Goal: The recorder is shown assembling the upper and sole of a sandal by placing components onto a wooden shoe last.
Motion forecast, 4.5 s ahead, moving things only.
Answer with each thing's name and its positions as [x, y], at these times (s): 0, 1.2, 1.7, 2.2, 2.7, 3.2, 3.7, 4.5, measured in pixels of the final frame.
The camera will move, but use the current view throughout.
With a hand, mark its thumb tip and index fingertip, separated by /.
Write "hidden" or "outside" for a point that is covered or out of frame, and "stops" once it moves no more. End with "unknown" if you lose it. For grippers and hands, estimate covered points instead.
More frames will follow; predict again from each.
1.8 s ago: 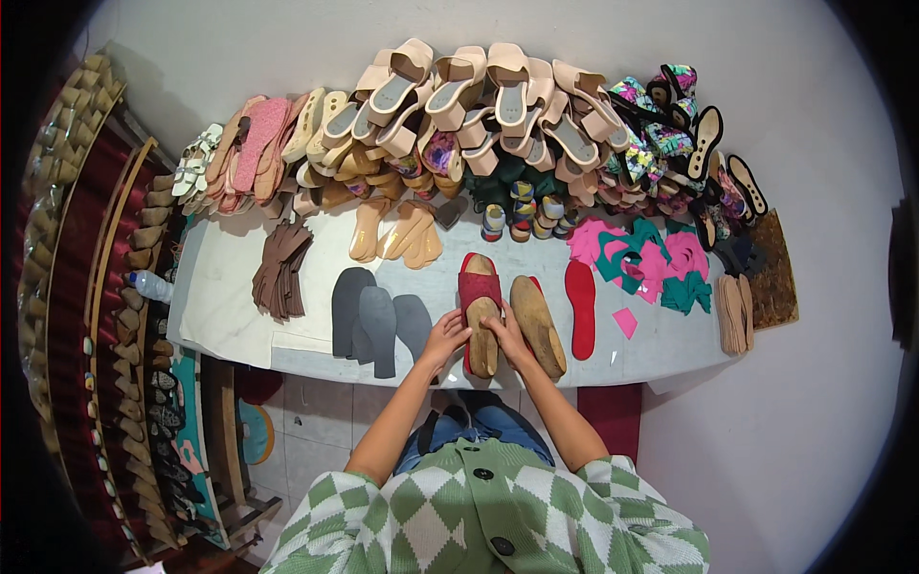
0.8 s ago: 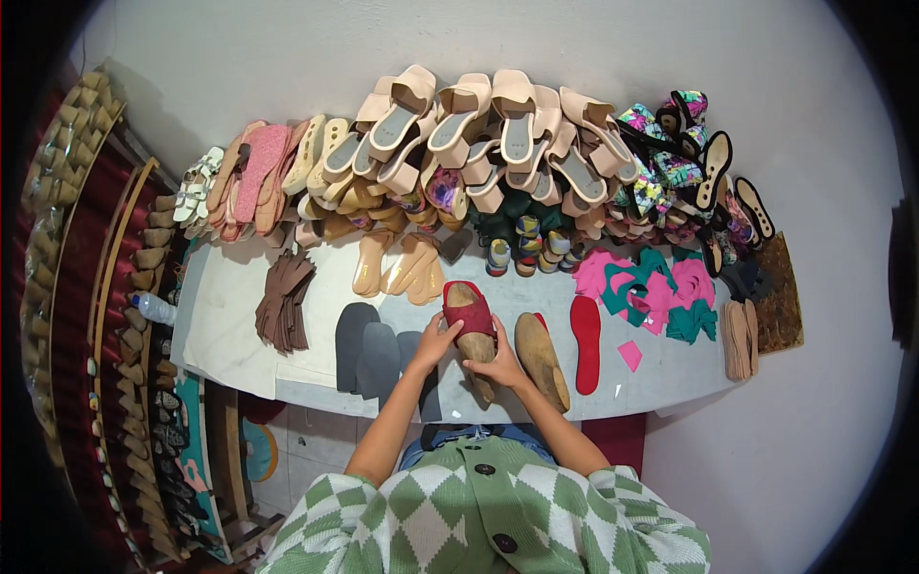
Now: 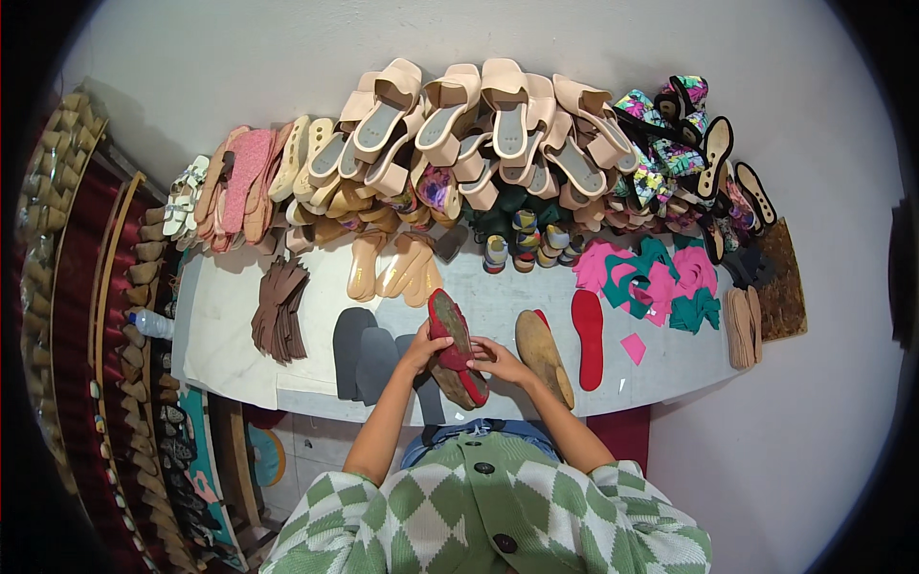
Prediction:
dark square-toed outsole: [350, 346] [350, 346] [350, 346] [350, 346] [350, 346] [363, 355] [362, 356] [370, 342]
gray round-toed outsole: [376, 364] [376, 364] [376, 364] [374, 350] [377, 336] [397, 337] stops
left hand: [451, 341]/[448, 316] [430, 342]/[432, 327] [447, 329]/[452, 317] [393, 359]/[377, 344] [384, 364]/[369, 352] [353, 374]/[344, 360] [361, 372]/[348, 363] [388, 358]/[352, 352]
right hand: [469, 364]/[468, 340] [462, 359]/[466, 340] [472, 358]/[486, 334] stops

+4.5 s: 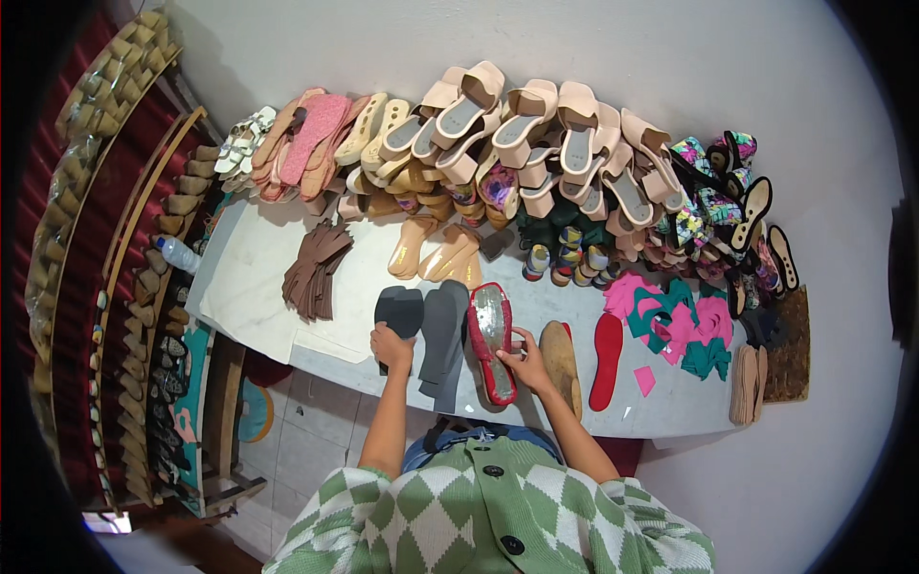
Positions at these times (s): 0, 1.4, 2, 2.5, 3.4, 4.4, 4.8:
red sandal on wooden last: [491, 343] [500, 349] [498, 352] stops
dark square-toed outsole: [401, 319] [486, 329] [482, 333] [484, 333] [480, 332] [492, 332] [494, 334]
dark square-toed outsole: [386, 307] [391, 327] stops
left hand: [413, 339]/[380, 325] [472, 350]/[468, 332] [468, 352]/[464, 335] [470, 352]/[466, 334] [468, 354]/[465, 333] [478, 358]/[476, 332] [477, 355]/[474, 323]
right hand: [499, 356]/[513, 329] [499, 354]/[505, 318] [506, 349]/[513, 314] [500, 358]/[512, 313] [510, 326]/[507, 322] [527, 320]/[511, 319] [523, 321]/[511, 320]

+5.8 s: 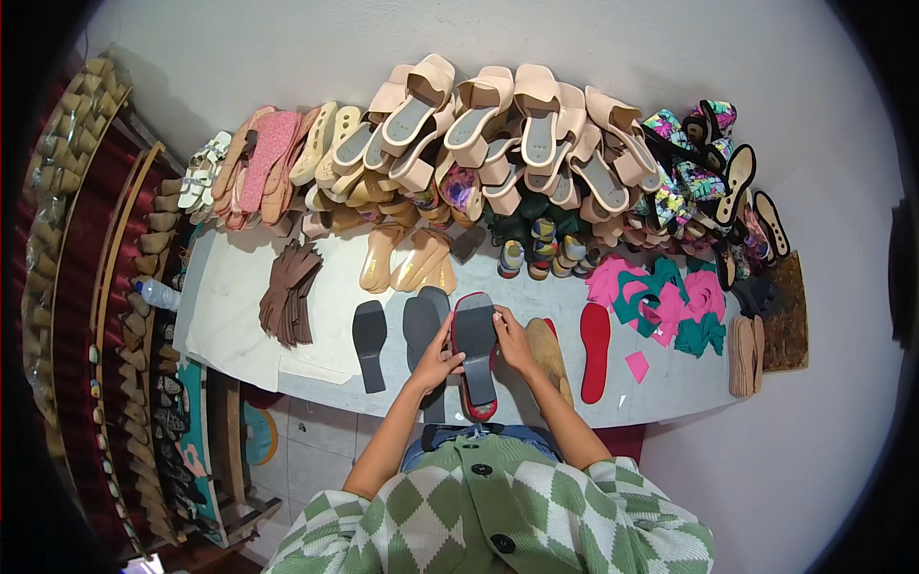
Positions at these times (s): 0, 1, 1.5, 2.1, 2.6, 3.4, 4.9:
dark square-toed outsole: [475, 344] [476, 345] [481, 346] [481, 349] [481, 349] [479, 346] [458, 352]
left hand: [463, 360]/[451, 315] [464, 305]/[464, 297] [473, 303]/[471, 297] [474, 303]/[470, 297] [468, 304]/[466, 315] [464, 303]/[461, 317] [425, 315]/[436, 319]
right hand: [499, 316]/[494, 311] [496, 314]/[492, 294] [498, 307]/[494, 294] [487, 284]/[487, 300] [495, 294]/[491, 314] [500, 312]/[493, 325] [473, 369]/[478, 346]

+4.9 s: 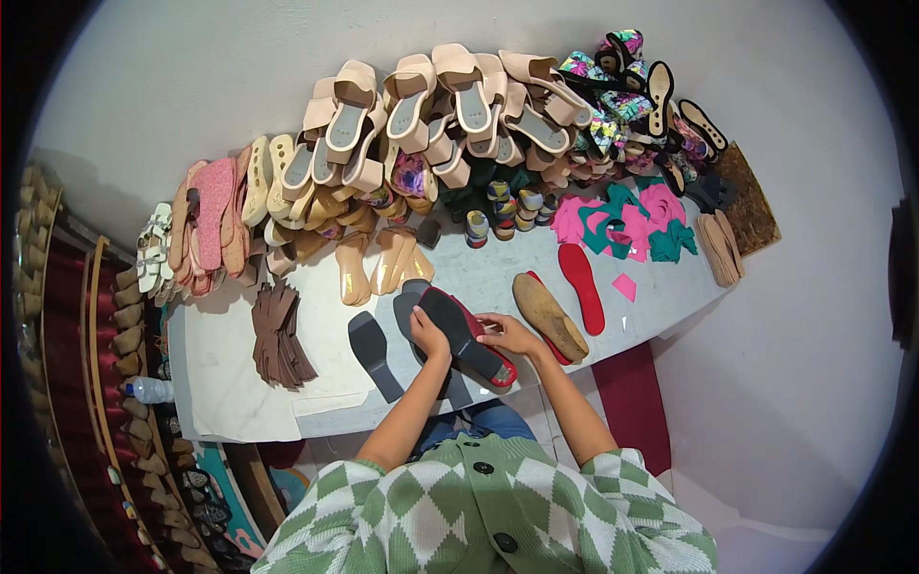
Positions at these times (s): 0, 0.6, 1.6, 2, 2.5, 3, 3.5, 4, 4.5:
red sandal on wooden last: [472, 342] [480, 333] [476, 324] [474, 320] [472, 324] [472, 328] [468, 332] stops
left hand: [415, 308]/[425, 309] [429, 302]/[421, 297] [427, 311]/[421, 305] [425, 311]/[418, 306] [428, 309]/[421, 304] [431, 294]/[421, 296] [429, 281]/[427, 299] stops
right hand: [479, 341]/[474, 319] [486, 344]/[494, 326] [488, 358]/[494, 331] [488, 353]/[494, 328] [486, 359]/[494, 330] [483, 363]/[493, 331] [492, 338]/[492, 335] [483, 309]/[486, 321] [497, 313]/[502, 333]

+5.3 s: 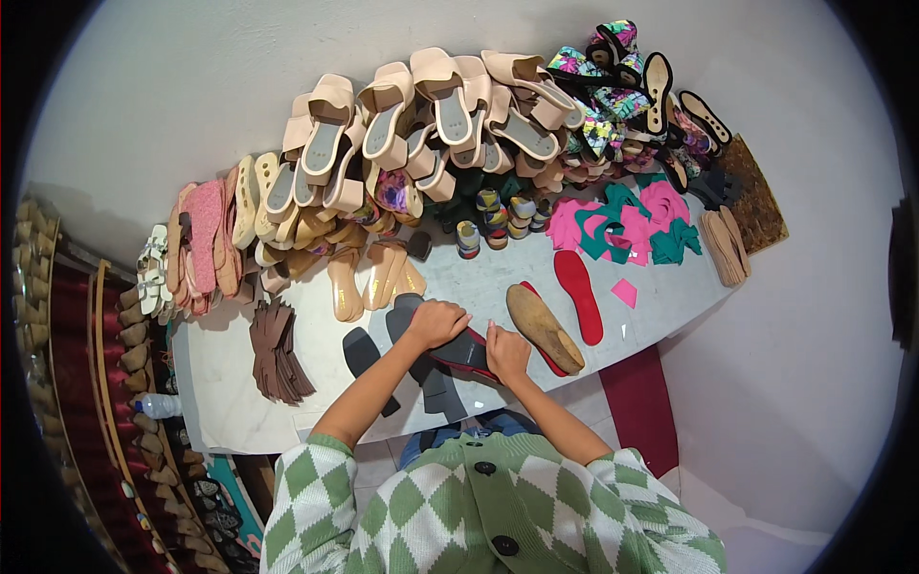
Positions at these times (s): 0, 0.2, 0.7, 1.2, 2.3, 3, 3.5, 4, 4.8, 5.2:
dark square-toed outsole: [454, 346] [453, 345] [450, 355] [448, 346] [456, 337] [464, 334] [463, 333] [464, 335] [467, 331] [469, 330]
multicolored block heel: [468, 237] [468, 237] [468, 237] [468, 237] [511, 285] [513, 319] [515, 318] [513, 319] [497, 326] [498, 323]
left hand: [468, 320]/[459, 320] [463, 315]/[453, 321] [442, 328]/[436, 336] [429, 319]/[423, 327] [461, 324]/[449, 319] [479, 348]/[473, 321] [477, 348]/[475, 322] [481, 352]/[478, 323] [481, 342]/[481, 319] [481, 342]/[480, 319]
right hand: [491, 326]/[495, 342] [489, 325]/[493, 341] [477, 313]/[479, 315] [473, 256]/[475, 236] [527, 273]/[503, 281] [534, 303]/[513, 328] [534, 303]/[512, 328] [530, 302]/[520, 327] [512, 310]/[517, 321] [507, 313]/[522, 315]

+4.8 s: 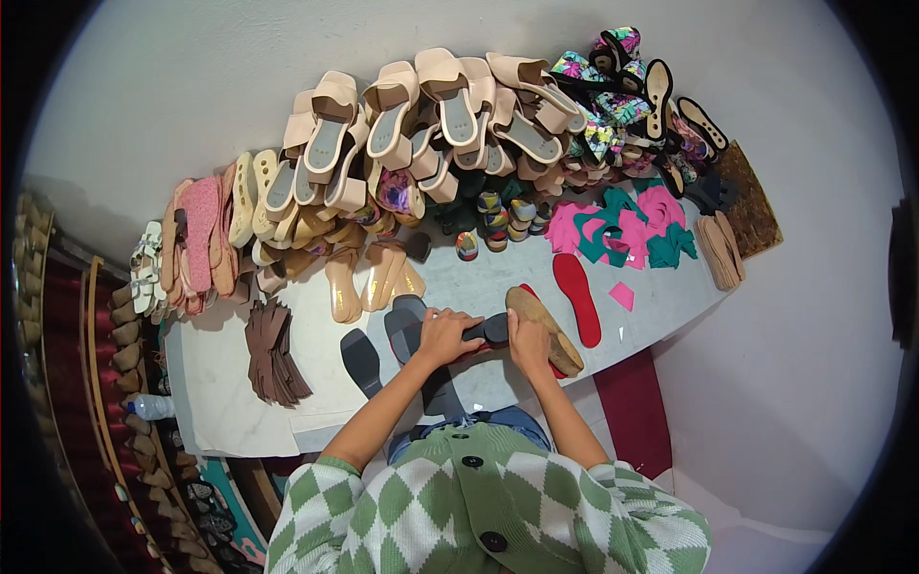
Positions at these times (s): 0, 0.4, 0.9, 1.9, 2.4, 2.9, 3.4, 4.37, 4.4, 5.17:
red sandal on wooden last: [462, 339] [463, 339] [465, 339] [459, 344] [458, 347] [457, 345] [463, 362] stops
dark square-toed outsole: [467, 333] [469, 332] [470, 332] [428, 344] [426, 347] [427, 344] [454, 359] stops
left hand: [481, 344]/[480, 322] [481, 345]/[479, 322] [483, 343]/[483, 321] [502, 353]/[498, 319] [503, 354]/[496, 325] [504, 349]/[492, 322] [496, 350]/[481, 342] [496, 352]/[484, 339] [496, 352]/[484, 339] [470, 344]/[455, 321]

